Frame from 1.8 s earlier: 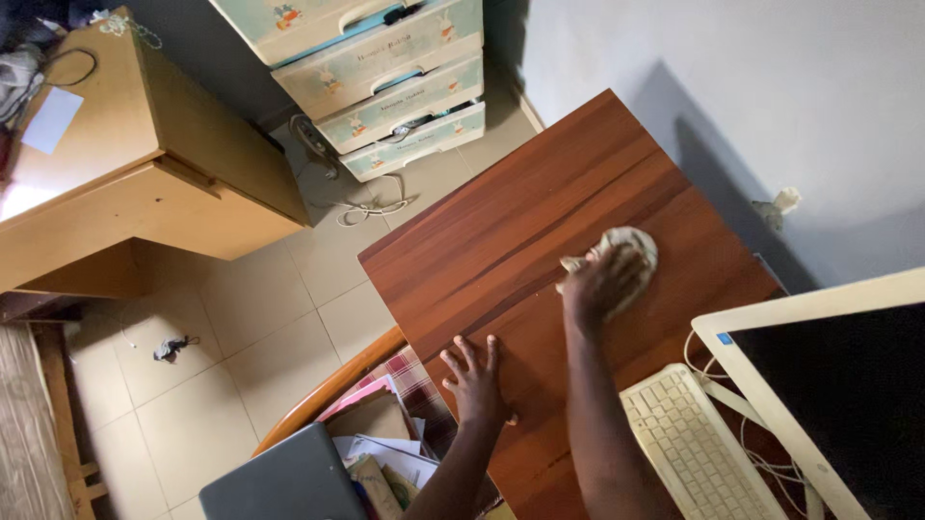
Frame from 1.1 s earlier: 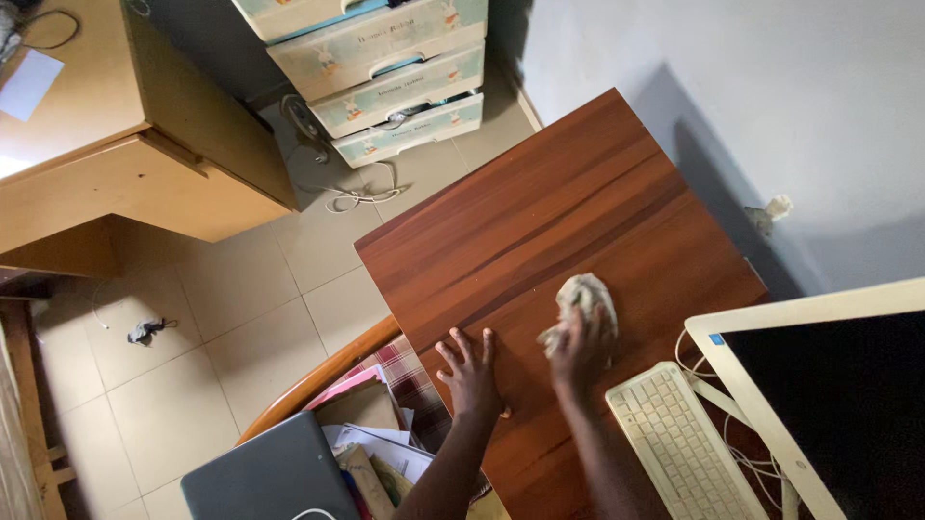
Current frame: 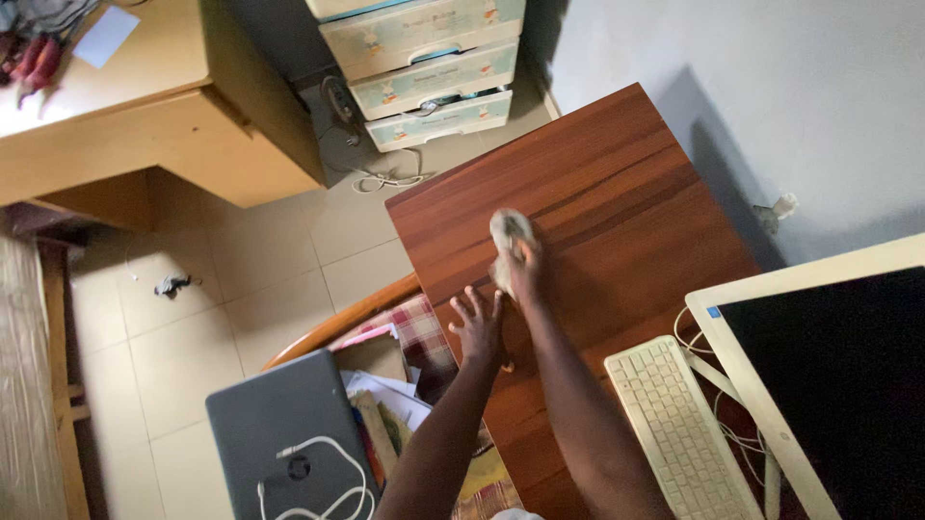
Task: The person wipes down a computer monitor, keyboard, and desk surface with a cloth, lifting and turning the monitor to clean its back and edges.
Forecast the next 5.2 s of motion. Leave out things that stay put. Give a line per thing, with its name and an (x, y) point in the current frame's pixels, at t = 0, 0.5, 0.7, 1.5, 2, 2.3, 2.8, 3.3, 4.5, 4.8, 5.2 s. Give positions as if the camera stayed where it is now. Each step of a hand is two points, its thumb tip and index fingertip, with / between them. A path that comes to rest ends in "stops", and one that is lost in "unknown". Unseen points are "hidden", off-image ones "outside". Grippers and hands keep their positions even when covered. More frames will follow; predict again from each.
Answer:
beige checked cloth: (510, 241) (472, 440) outside outside outside outside outside (34, 208) outside outside (611, 6)
left hand: (514, 370)/(496, 296) (452, 506)/(430, 465) outside outside outside outside outside outside outside outside outside
right hand: (507, 262)/(514, 251) (477, 441)/(474, 418) outside outside outside outside outside (118, 238)/(139, 234) (366, 7)/(398, 36) outside (600, 43)/(582, 65)

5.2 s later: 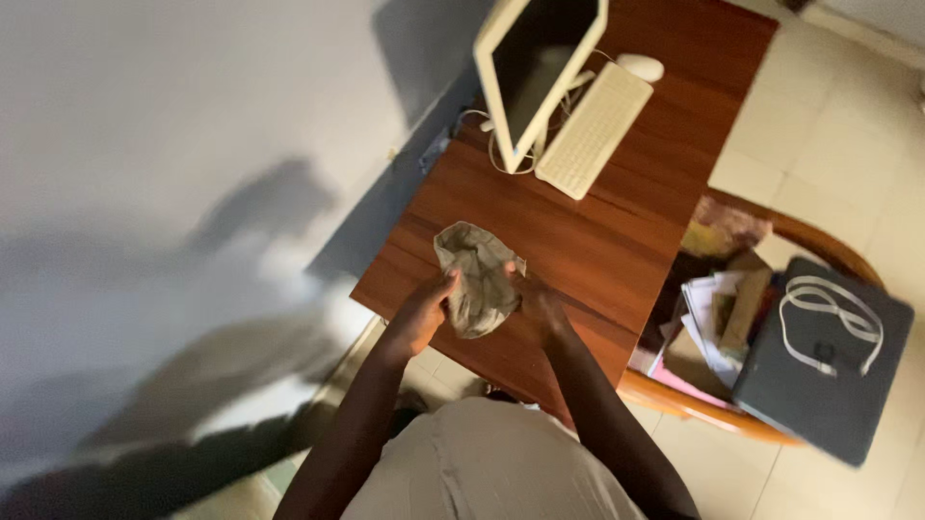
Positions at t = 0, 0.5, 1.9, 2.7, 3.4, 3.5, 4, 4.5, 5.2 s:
beige checked cloth: (478, 280) (484, 235) (515, 141) (516, 125) (504, 136) (507, 143) (465, 217) (471, 255) (508, 292)
left hand: (451, 275)/(474, 270) (461, 192)/(479, 195) (447, 146)/(458, 148) (444, 138)/(456, 142) (442, 124)/(456, 129) (442, 121)/(457, 125) (457, 147)/(469, 151) (470, 221)/(474, 223) (453, 223)/(445, 230)
right hand: (507, 269)/(503, 286) (492, 243)/(492, 234) (490, 122)/(519, 113) (483, 109)/(509, 92) (471, 130)/(488, 111) (478, 140)/(495, 121) (425, 205)/(444, 187) (430, 236)/(451, 222) (470, 280)/(493, 271)

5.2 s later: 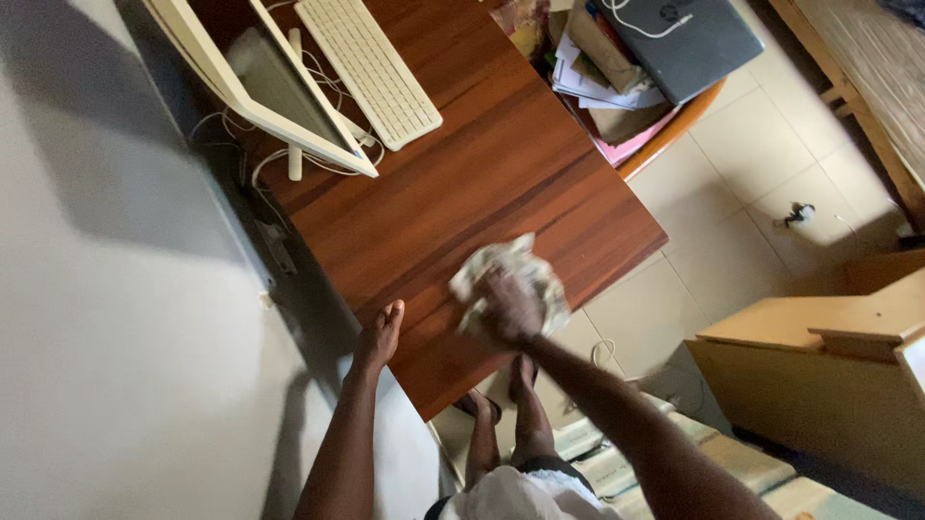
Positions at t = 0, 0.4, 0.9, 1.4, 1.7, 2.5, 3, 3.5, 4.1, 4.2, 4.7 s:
beige checked cloth: (510, 289) (442, 277) (460, 192) (485, 270) (542, 238) (409, 270) (489, 176) (470, 162) (485, 129) (481, 115) (546, 138)
left hand: (401, 300)/(396, 311) (422, 288)/(402, 268) (438, 317)/(402, 277) (443, 315)/(404, 271) (400, 339)/(360, 294) (385, 288)/(369, 264) (450, 225)/(421, 204) (454, 214)/(428, 199) (467, 206)/(442, 191) (462, 204)/(438, 188) (448, 198)/(423, 181)
right hand: (476, 320)/(476, 289) (401, 316)/(393, 274) (423, 218)/(425, 184) (455, 277)/(449, 248) (493, 258)/(486, 229) (377, 301)/(370, 267) (454, 179)/(469, 152) (444, 190)/(434, 165) (453, 140)/(453, 115) (451, 131)/(448, 105) (525, 123)/(542, 109)

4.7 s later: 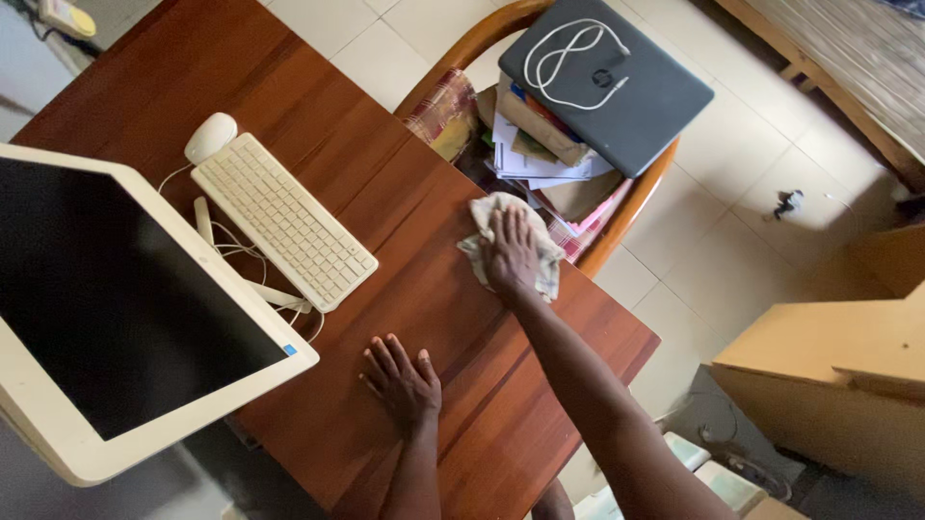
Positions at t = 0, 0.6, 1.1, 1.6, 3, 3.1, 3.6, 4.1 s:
beige checked cloth: (513, 246) (508, 293) (444, 298) (552, 317) (474, 476) (481, 436) (568, 295) (398, 336)
left hand: (423, 351)/(387, 335) (411, 364)/(375, 351) (404, 371)/(367, 359) (400, 377)/(361, 365) (391, 467)/(374, 442) (380, 446)/(364, 423) (416, 421)/(389, 396) (387, 469)/(372, 445)
right hand: (485, 236)/(498, 213) (540, 289)/(535, 272) (402, 306)/(419, 273) (520, 301)/(537, 278) (468, 454)/(464, 422) (479, 428)/(474, 400) (534, 285)/(556, 259) (352, 343)/(361, 309)

